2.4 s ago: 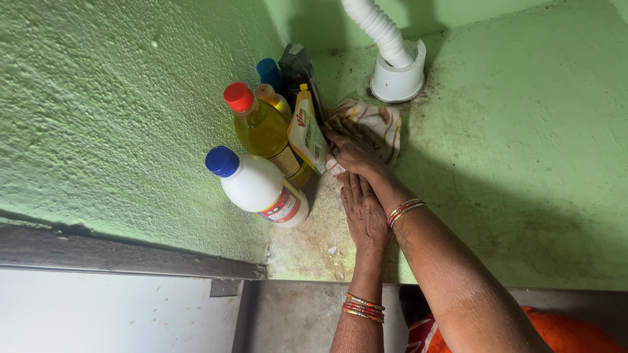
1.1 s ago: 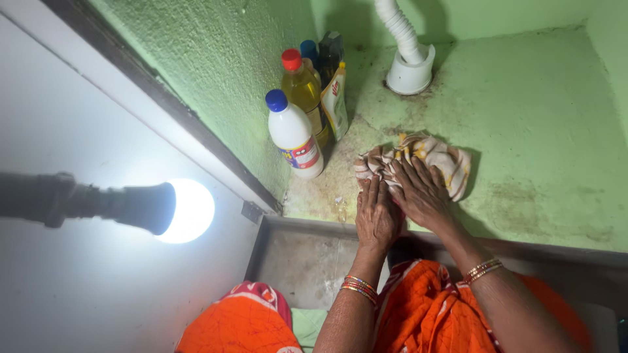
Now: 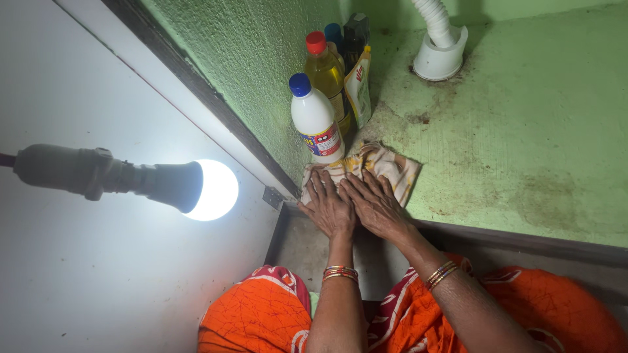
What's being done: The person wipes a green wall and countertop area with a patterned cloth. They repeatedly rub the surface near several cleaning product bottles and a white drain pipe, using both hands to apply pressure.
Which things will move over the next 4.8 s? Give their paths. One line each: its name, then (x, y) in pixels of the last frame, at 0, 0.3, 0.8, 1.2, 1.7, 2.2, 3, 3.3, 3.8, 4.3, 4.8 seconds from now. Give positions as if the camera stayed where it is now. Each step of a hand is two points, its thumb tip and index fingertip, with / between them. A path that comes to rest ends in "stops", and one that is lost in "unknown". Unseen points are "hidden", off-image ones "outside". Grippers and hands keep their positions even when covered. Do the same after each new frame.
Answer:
patterned cloth: (361, 178) (358, 177) (449, 195) (452, 179) (434, 136) (429, 121) (449, 186) (488, 205) (508, 194) (476, 138) (420, 120)
left hand: (342, 185)/(325, 170) (339, 186)/(323, 173) (426, 209)/(419, 178) (430, 182)/(425, 159) (419, 136)/(416, 118) (411, 131)/(410, 109) (430, 200)/(430, 171) (464, 214)/(467, 184) (480, 204)/(476, 176) (450, 149)/(444, 128) (408, 134)/(398, 115)
right hand: (357, 204)/(347, 180) (355, 202)/(344, 182) (441, 213)/(439, 197) (438, 194)/(440, 166) (426, 142)/(431, 122) (417, 131)/(419, 111) (435, 204)/(441, 179) (494, 208)/(501, 190) (479, 195)/(508, 168) (452, 140)/(473, 118) (406, 123)/(403, 107)

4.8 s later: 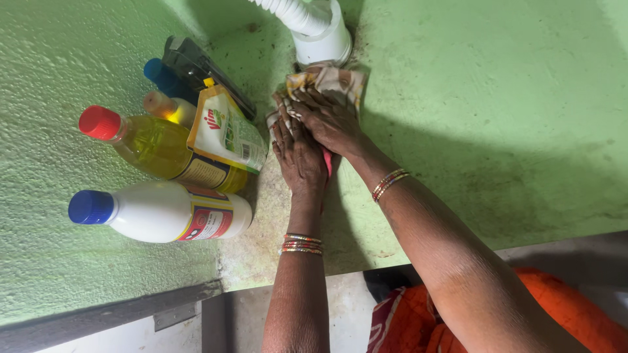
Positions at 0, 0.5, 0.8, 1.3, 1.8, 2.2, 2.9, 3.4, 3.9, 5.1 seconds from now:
patterned cloth: (319, 108) (309, 143) (313, 170) (343, 202) (447, 197) (473, 193) (469, 161) (490, 153) (478, 176) (535, 150)
left hand: (311, 132)/(291, 112) (311, 179)/(285, 157) (318, 205)/(289, 184) (341, 238)/(321, 213) (429, 220)/(417, 189) (423, 195)/(389, 175) (364, 142)/(332, 116) (460, 157)/(429, 122) (455, 181)/(433, 144) (516, 159)/(498, 122)
right hand: (305, 117)/(293, 98) (300, 164)/(280, 142) (298, 188)/(280, 164) (332, 224)/(317, 199) (432, 204)/(431, 178) (496, 158)/(518, 132) (541, 129)/(576, 100) (484, 153)/(508, 114) (466, 181)/(495, 132) (533, 141)/(576, 107)

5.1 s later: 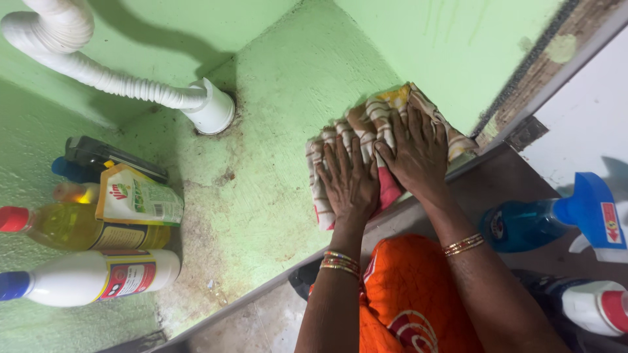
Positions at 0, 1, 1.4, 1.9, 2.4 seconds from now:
patterned cloth: (383, 149) (302, 188) (356, 184) (372, 120) (335, 110)
left hand: (373, 159)/(352, 137) (291, 192)/(276, 173) (343, 188)/(327, 165) (362, 128)/(349, 105) (319, 124)/(308, 101)
right hand: (376, 143)/(395, 111) (298, 195)/(297, 168) (349, 192)/(353, 159) (365, 120)/(383, 92) (324, 119)/(325, 94)

